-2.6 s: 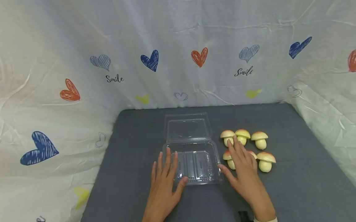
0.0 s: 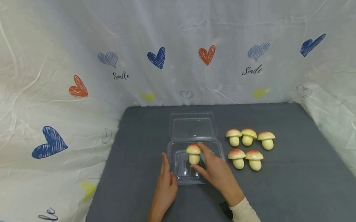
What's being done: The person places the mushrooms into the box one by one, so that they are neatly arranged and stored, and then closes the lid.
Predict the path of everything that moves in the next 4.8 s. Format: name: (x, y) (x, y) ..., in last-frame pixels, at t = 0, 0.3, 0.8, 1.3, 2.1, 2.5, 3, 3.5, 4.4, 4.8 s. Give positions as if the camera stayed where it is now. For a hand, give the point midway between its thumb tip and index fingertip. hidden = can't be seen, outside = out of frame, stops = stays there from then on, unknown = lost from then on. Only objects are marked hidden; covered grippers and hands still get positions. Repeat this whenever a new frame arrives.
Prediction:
red-capped yellow toy mushroom: (194, 154) (189, 154) (184, 155) (182, 155) stops
red-capped yellow toy mushroom: (255, 159) (255, 159) (255, 159) (255, 159) (255, 159) (255, 159) (255, 159) (255, 159) (254, 151) (234, 146)
right hand: (194, 156) (188, 156) (183, 157) (181, 156) (183, 155) (208, 144) (253, 145) (254, 156) (255, 152) (236, 149)

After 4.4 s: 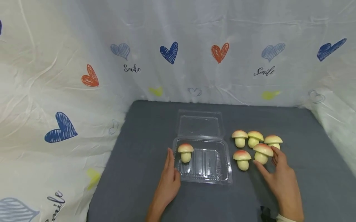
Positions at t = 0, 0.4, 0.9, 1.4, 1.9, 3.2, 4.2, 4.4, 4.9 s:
red-capped yellow toy mushroom: (263, 153) (243, 147) (211, 149) (202, 151) stops
red-capped yellow toy mushroom: (243, 159) (243, 159) (243, 159) (243, 159) (243, 159) (243, 159) (245, 157) (245, 155) (226, 154)
right hand: (263, 155) (243, 149) (210, 152) (202, 153) (200, 154) (230, 145) (244, 157) (245, 156) (226, 156)

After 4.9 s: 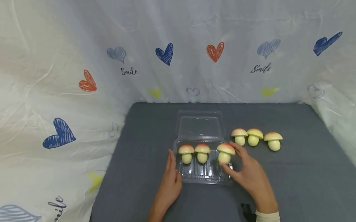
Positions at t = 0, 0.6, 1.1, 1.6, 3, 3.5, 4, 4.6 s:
red-capped yellow toy mushroom: (225, 153) (219, 152) (216, 153) stops
right hand: (225, 155) (217, 154) (214, 154) (212, 153) (244, 143) (274, 141) stops

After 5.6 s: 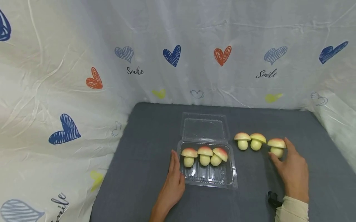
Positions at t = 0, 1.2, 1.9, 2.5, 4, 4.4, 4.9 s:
red-capped yellow toy mushroom: (276, 147) (267, 149) (254, 147) (234, 149) (193, 168) (191, 169) (190, 170)
right hand: (278, 146) (268, 148) (254, 147) (234, 150) (192, 170) (190, 170) (188, 171)

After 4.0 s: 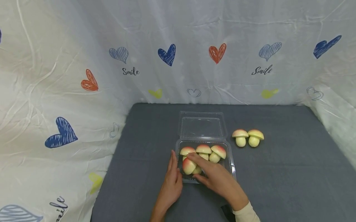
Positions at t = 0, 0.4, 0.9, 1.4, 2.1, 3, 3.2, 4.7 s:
right hand: (190, 168) (189, 169) (187, 169) (185, 170) (185, 170) (184, 170) (184, 170) (229, 141)

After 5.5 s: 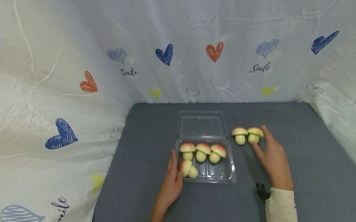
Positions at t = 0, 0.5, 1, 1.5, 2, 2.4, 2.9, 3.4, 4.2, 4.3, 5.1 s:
red-capped yellow toy mushroom: (255, 135) (255, 135) (255, 135) (254, 134) (256, 135) (260, 133) (260, 132) (255, 133) (228, 143) (223, 146) (211, 154)
right hand: (257, 134) (255, 135) (254, 134) (254, 134) (255, 134) (261, 133) (261, 133) (255, 135) (230, 145) (225, 148) (212, 156)

